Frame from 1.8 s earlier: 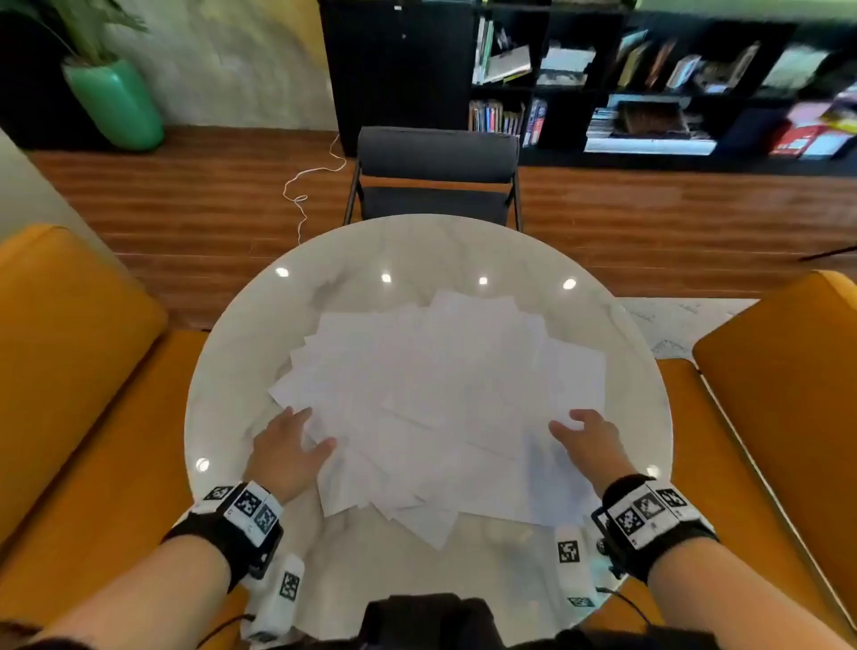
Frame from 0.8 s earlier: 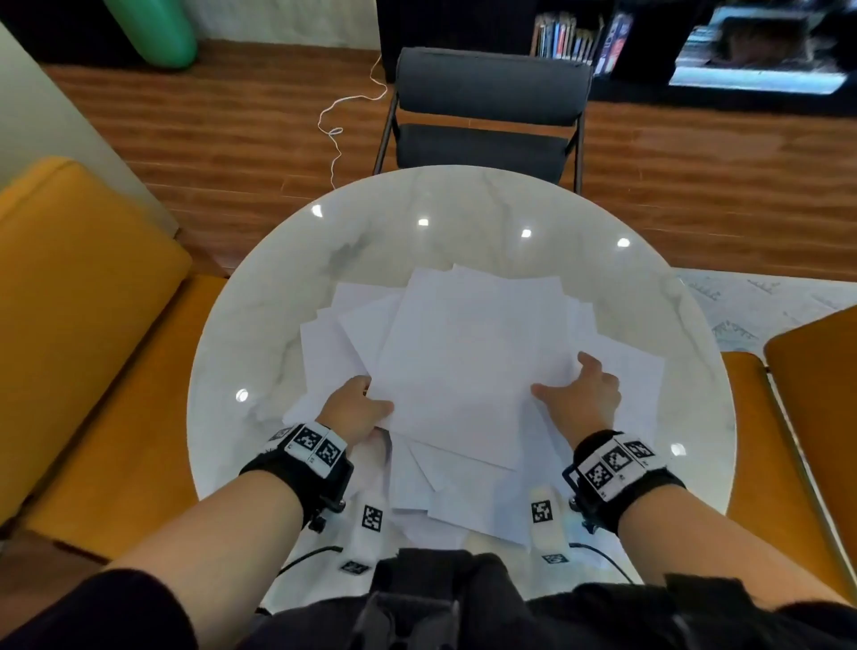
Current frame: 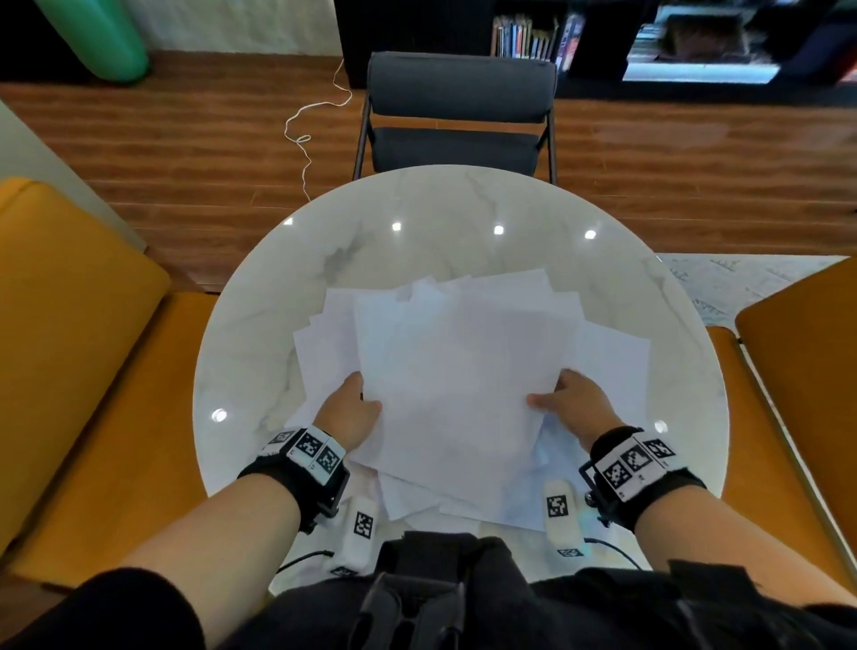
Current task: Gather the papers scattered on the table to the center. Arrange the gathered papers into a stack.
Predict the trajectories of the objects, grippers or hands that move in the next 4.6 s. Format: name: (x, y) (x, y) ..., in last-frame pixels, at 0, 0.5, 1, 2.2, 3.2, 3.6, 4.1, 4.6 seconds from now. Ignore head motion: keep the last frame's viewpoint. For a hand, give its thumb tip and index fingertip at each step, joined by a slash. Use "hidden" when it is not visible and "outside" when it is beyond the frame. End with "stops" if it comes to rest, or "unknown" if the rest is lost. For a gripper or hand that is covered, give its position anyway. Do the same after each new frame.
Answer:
white paper sheets: (458, 395) (474, 401) (490, 383) (445, 410) (457, 384) (442, 423) (428, 415) (428, 405)
left hand: (375, 400)/(369, 400) (430, 383)/(408, 391) (428, 370)/(387, 356) (380, 396)/(371, 394) (334, 385)/(325, 397) (352, 399)/(347, 413) (385, 384)/(375, 382) (324, 391)/(314, 386)
right hand: (527, 399)/(540, 390) (560, 397)/(597, 385) (549, 389)/(552, 375) (515, 397)/(540, 385) (576, 369)/(572, 364) (523, 416)/(525, 401) (477, 384)/(488, 378) (558, 401)/(630, 400)

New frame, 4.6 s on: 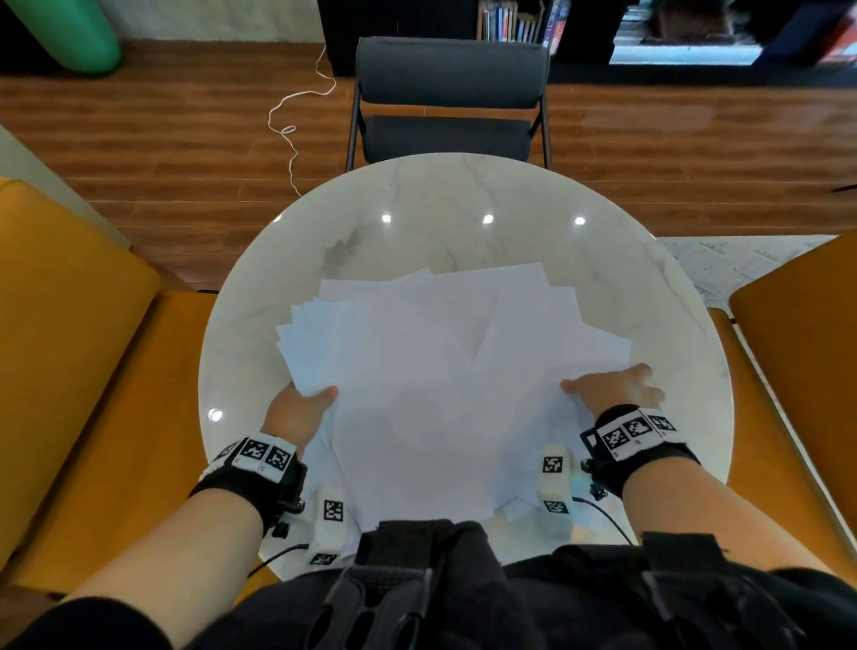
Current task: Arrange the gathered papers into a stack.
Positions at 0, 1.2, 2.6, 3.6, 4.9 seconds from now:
white paper sheets: (439, 395) (448, 385) (379, 411) (412, 398) (382, 409)
left hand: (334, 385)/(324, 381) (326, 399)/(310, 397) (263, 425)/(252, 416) (299, 406)/(290, 399) (309, 390)/(299, 386)
right hand: (568, 386)/(639, 382) (642, 310)/(646, 317) (468, 376)/(504, 362) (584, 335)/(606, 331) (448, 373)/(461, 376)

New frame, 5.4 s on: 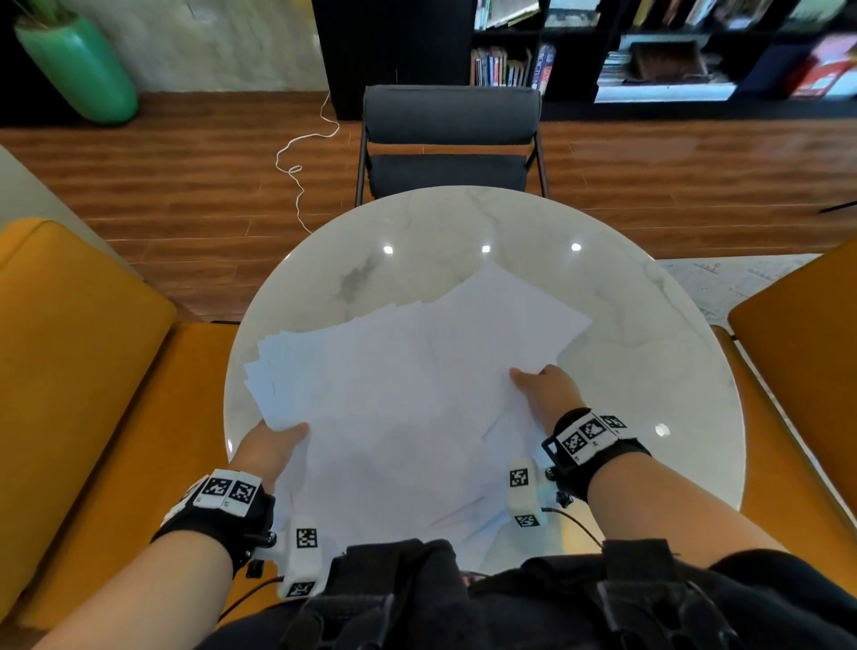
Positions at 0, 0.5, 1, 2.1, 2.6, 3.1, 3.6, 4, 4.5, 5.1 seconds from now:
white paper sheets: (402, 415) (429, 404) (420, 411) (410, 398) (439, 388) (422, 422) (397, 413) (415, 417) (425, 420) (435, 408)
left hand: (307, 424)/(294, 422) (317, 423)/(304, 424) (349, 425)/(341, 412) (306, 408)/(295, 406) (319, 409)/(302, 408) (371, 409)/(358, 401) (335, 401)/(326, 397) (349, 399)/(335, 398) (374, 404)/(373, 398) (371, 392)/(363, 395)
right hand: (519, 375)/(531, 385) (556, 340)/(558, 349) (539, 365)/(531, 377) (548, 359)/(555, 360) (611, 314)/(621, 328) (462, 391)/(476, 388) (472, 374)/(505, 380) (504, 394)/(518, 389) (516, 382)/(513, 384) (535, 392)/(534, 400)

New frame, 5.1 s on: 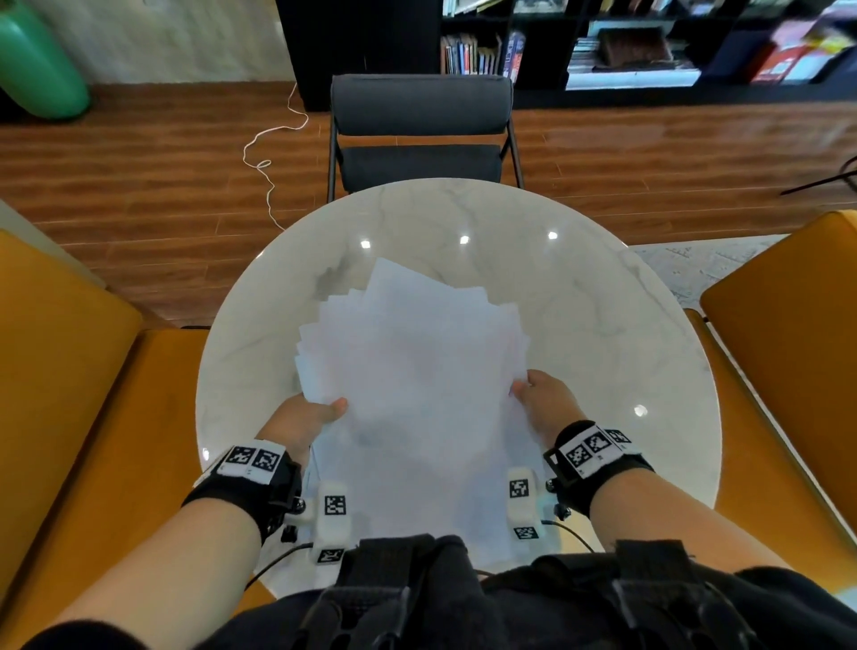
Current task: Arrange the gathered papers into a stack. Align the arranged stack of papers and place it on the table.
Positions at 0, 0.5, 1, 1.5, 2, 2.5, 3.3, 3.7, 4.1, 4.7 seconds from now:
white paper sheets: (418, 409) (433, 413) (428, 413) (434, 372) (480, 229) (473, 385) (467, 450) (508, 258) (475, 308) (472, 326)
left hand: (351, 396)/(343, 399) (376, 390)/(360, 400) (379, 401)/(365, 403) (370, 370)/(367, 348) (365, 285)/(349, 238) (382, 340)/(381, 320) (418, 458)/(395, 425) (405, 281)/(387, 254) (396, 339)/(390, 313) (395, 295)/(345, 223)
right hand: (517, 386)/(516, 395) (486, 393)/(498, 405) (475, 398)/(481, 394) (482, 376)/(488, 360) (549, 291)/(561, 279) (563, 357)/(560, 330) (528, 434)/(539, 421) (594, 286)/(603, 272) (547, 355)/(553, 323) (559, 316)/(586, 279)

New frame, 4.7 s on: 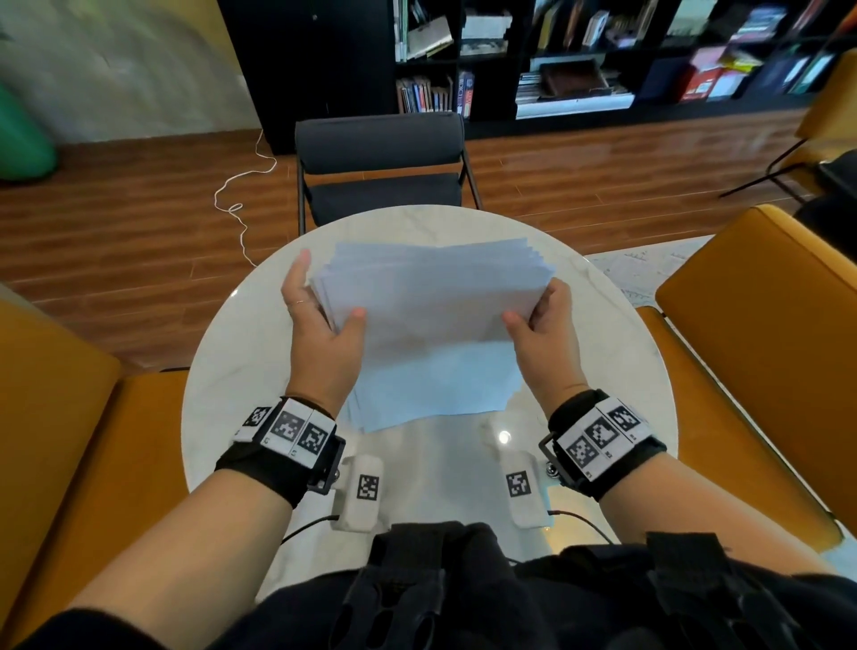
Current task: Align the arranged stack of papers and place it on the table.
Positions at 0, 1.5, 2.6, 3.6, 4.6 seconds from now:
white paper sheets: (431, 328) (416, 398) (416, 389) (422, 389) (421, 369)
left hand: (359, 307)/(310, 248) (384, 463)/(380, 412) (382, 417)/(374, 373) (380, 416)/(377, 373) (377, 391)/(323, 352)
right hand: (508, 314)/(527, 279) (471, 459)/(474, 400) (447, 357)/(473, 339) (440, 347)/(469, 334) (448, 351)/(442, 328)

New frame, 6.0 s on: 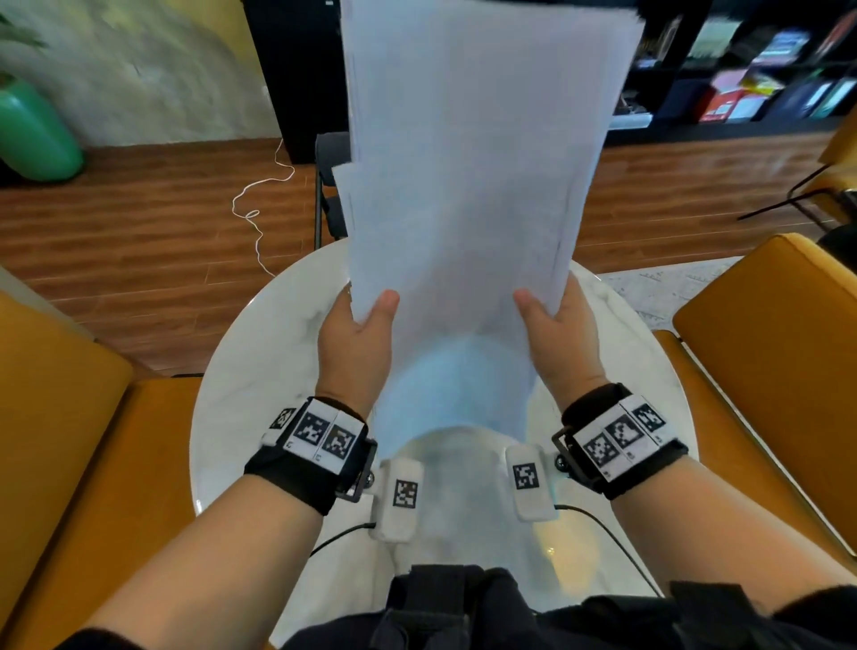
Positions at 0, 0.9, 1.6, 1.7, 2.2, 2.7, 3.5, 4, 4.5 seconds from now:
white paper sheets: (469, 228) (449, 346) (428, 355) (431, 356) (444, 309) (440, 374) (445, 316) (440, 339) (443, 375)
left hand: (393, 290)/(379, 269) (381, 347)/(370, 313) (383, 309)/(395, 304) (379, 305)/(386, 286) (336, 322)/(329, 294) (336, 373)/(338, 360) (359, 332)/(355, 307) (366, 405)/(360, 386) (386, 429)/(378, 406)
right hand: (522, 290)/(531, 272) (503, 345)/(516, 317) (479, 317)/(473, 296) (494, 316)/(494, 319) (536, 317)/(540, 287) (532, 357)/(553, 327) (510, 347)/(510, 318) (504, 398)/(499, 375) (513, 413)/(510, 403)

